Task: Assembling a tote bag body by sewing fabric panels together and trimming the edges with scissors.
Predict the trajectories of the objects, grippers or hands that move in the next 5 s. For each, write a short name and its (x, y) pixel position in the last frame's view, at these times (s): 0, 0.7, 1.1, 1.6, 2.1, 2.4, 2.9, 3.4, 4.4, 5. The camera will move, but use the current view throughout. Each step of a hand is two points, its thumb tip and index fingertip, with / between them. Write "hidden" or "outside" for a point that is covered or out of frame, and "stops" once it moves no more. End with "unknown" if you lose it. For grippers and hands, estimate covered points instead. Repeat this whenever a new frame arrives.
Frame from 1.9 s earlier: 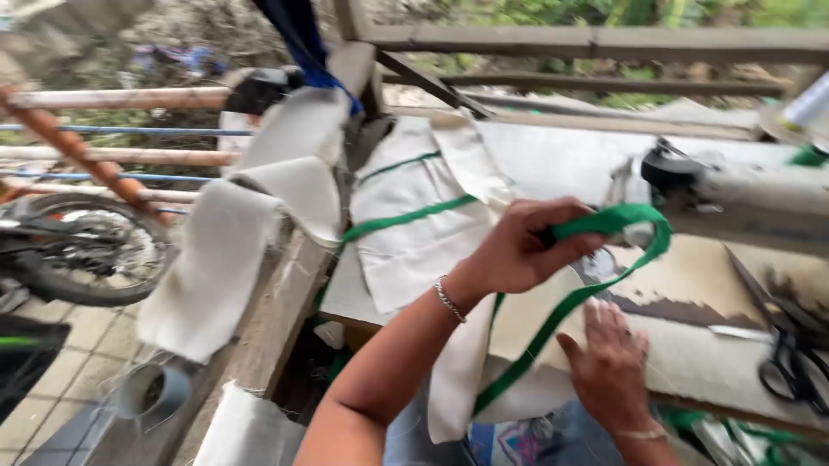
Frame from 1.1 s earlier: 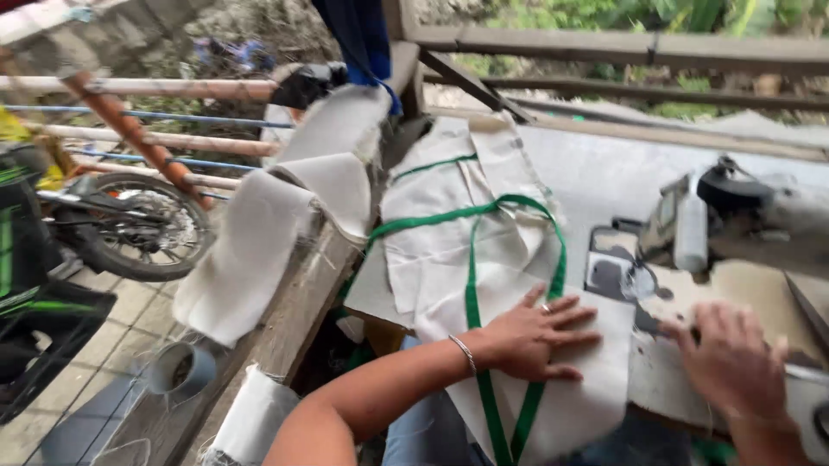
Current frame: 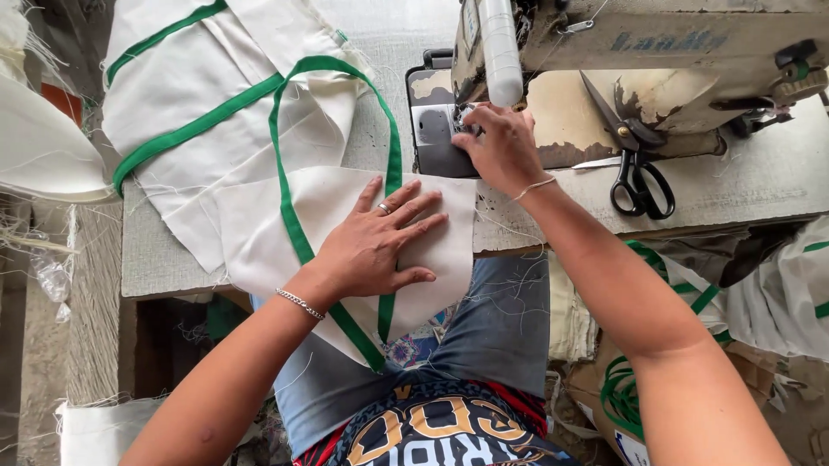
white fabric panel with green handle: (339, 252) (341, 250) (340, 253) (342, 253) (357, 237) (353, 235) (352, 236) (382, 229) (410, 206) (405, 219)
white tote bag body with gusset and green handle: (220, 110) (220, 110) (220, 110) (220, 110) (220, 110) (220, 110) (220, 110) (187, 97) outside hidden
left hand: (435, 278)/(447, 218) (434, 279)/(445, 215) (434, 284)/(449, 218) (435, 281)/(446, 218) (445, 213)/(450, 157) (441, 208)/(444, 156) (444, 207)/(445, 157) (381, 136)/(379, 110) unknown
right hand: (453, 137)/(465, 124) (578, 127)/(578, 118) (470, 140)/(461, 121) (538, 101)/(534, 85) (468, 193)/(459, 152) (491, 149)/(508, 106) (464, 172)/(468, 137) (471, 167)/(479, 127) (473, 174)/(476, 128) (352, 234)/(355, 210)

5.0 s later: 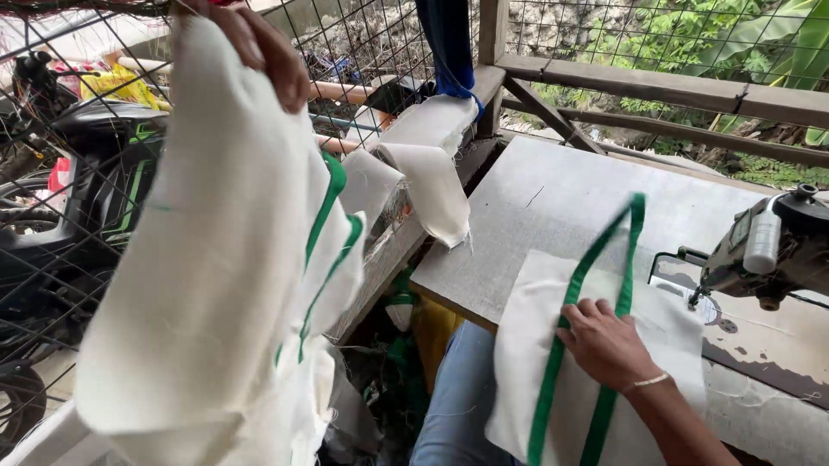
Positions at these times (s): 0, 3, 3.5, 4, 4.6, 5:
white fabric panel with green handle: (596, 362) hidden (533, 250) (533, 250) (557, 259) (553, 257)
white tote bag body with gusset and green handle: (214, 272) (447, 309) (522, 311) (522, 354) (573, 337) (580, 333)
left hand: (331, 89)/(323, 93) (479, 208)/(477, 201) (659, 304)/(649, 304) (617, 305)/(628, 300) (687, 301)/(684, 304) (677, 304)/(676, 307)

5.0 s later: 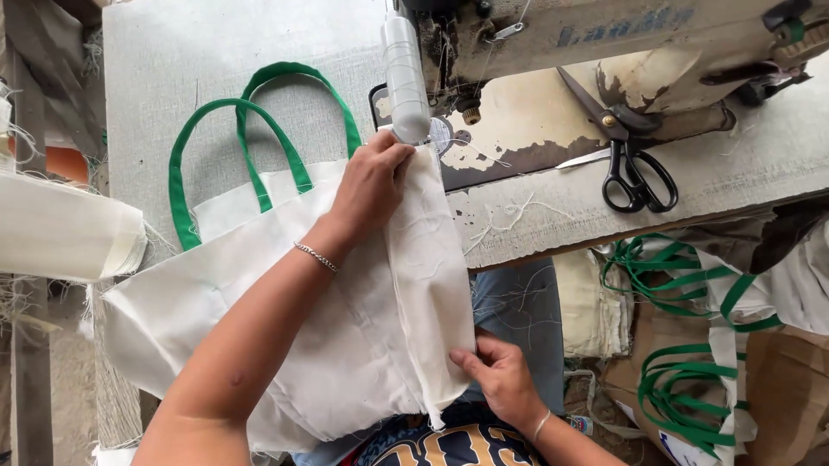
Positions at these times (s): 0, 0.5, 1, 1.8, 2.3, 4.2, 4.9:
white fabric panel with green handle: (253, 202) (259, 195) (259, 193) (258, 186) (258, 185) (311, 256) (444, 348)
white tote bag body with gusset and green handle: (324, 304) (329, 301) (330, 299) (325, 284) (325, 280) (308, 277) (280, 302)
left hand: (410, 154)/(413, 155) (411, 148)/(409, 152) (392, 155)/(393, 161) (419, 139)/(396, 152) (407, 131)/(395, 152) (406, 402)/(420, 409) (416, 433)/(415, 418)
right hand: (455, 355)/(449, 354) (455, 364)/(449, 367) (465, 354)/(468, 329) (671, 116)/(716, 69) (682, 126)/(701, 92) (446, 336)/(448, 326) (447, 387)/(459, 349)

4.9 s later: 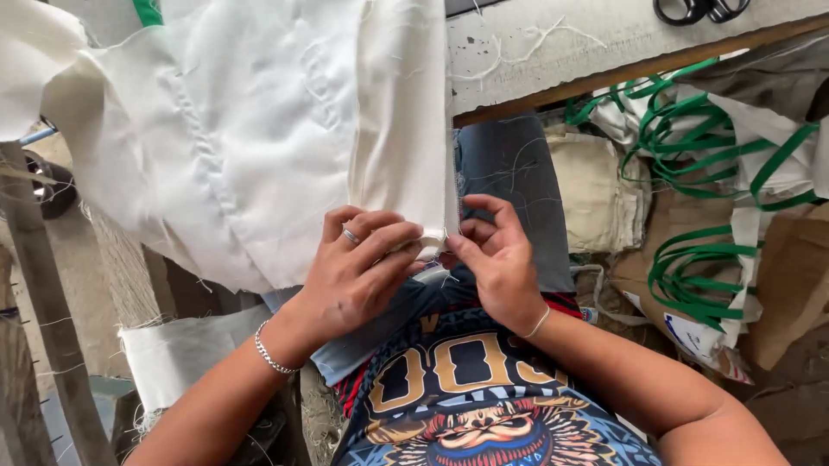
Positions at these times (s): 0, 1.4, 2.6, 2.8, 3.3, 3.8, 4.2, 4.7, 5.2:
white fabric panel with green handle: (451, 181) outside outside outside hidden hidden hidden outside hidden
white tote bag body with gusset and green handle: (266, 136) (273, 130) (270, 8) outside outside outside outside outside outside
left hand: (422, 264)/(421, 254) (409, 123)/(411, 84) outside outside (549, 78)/(554, 59) (647, 93)/(641, 96) (423, 49)/(432, 53) (429, 56)/(447, 53) (433, 52)/(448, 44)
right hand: (455, 237)/(467, 201) (484, 252)/(470, 249) (456, 86)/(453, 85) (454, 44)/(443, 48) unknown

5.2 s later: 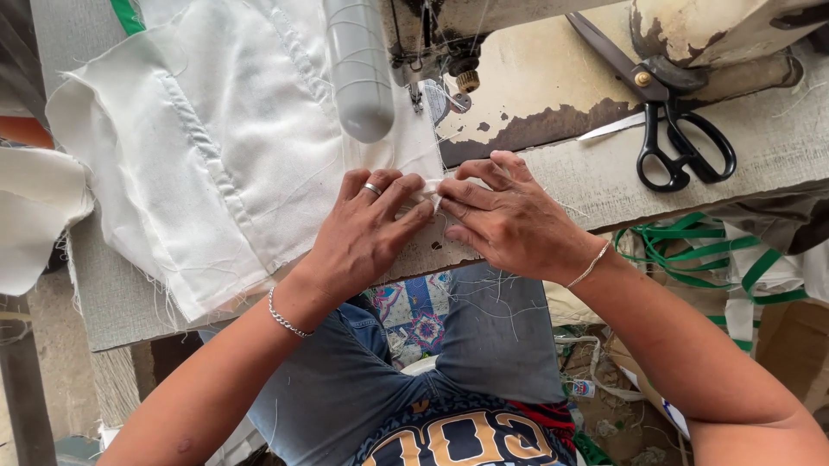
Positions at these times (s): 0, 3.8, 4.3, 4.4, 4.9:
white fabric panel with green handle: hidden hidden (123, 70) (90, 145) (82, 189)
white tote bag body with gusset and green handle: (240, 142) (203, 95) (274, 193) (270, 234) (296, 227)
left hand: (417, 215)/(432, 206) (420, 204)/(410, 200) (287, 216)/(269, 196) (282, 231)/(259, 207) (188, 279)/(194, 265)

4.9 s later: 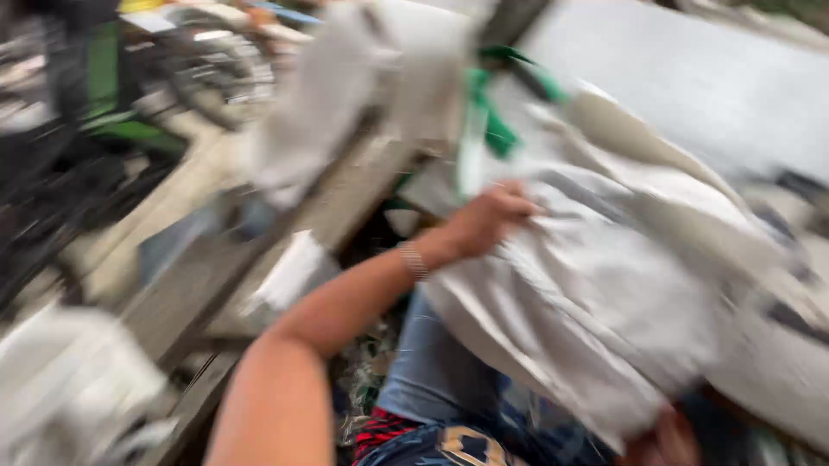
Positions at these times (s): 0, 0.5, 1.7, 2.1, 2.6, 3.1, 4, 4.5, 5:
white fabric panel with green handle: (518, 129) (707, 156) (611, 187) (684, 375) (693, 376) (626, 196) (607, 181) (715, 388) (735, 402)
white tote bag body with gusset and green handle: (602, 265) (656, 272) (596, 282) (607, 258) (613, 264) (645, 293) (607, 293) (606, 290) (653, 302)
left hand: (521, 225)/(531, 222) (575, 142)/(582, 136) (524, 194)/(546, 189) (537, 160)/(556, 160) (567, 367)/(608, 403) outside/(669, 459) (705, 371)/(772, 334) (661, 364)/(724, 366) (632, 449)/(626, 447)
right hand: (631, 392)/(628, 392) (706, 424)/(673, 386) (637, 407)/(631, 386) (598, 432)/(577, 416) (580, 407)/(590, 390) (618, 441)/(611, 409) (631, 443)/(617, 419) (623, 442)/(614, 421) (636, 465)/(665, 455)

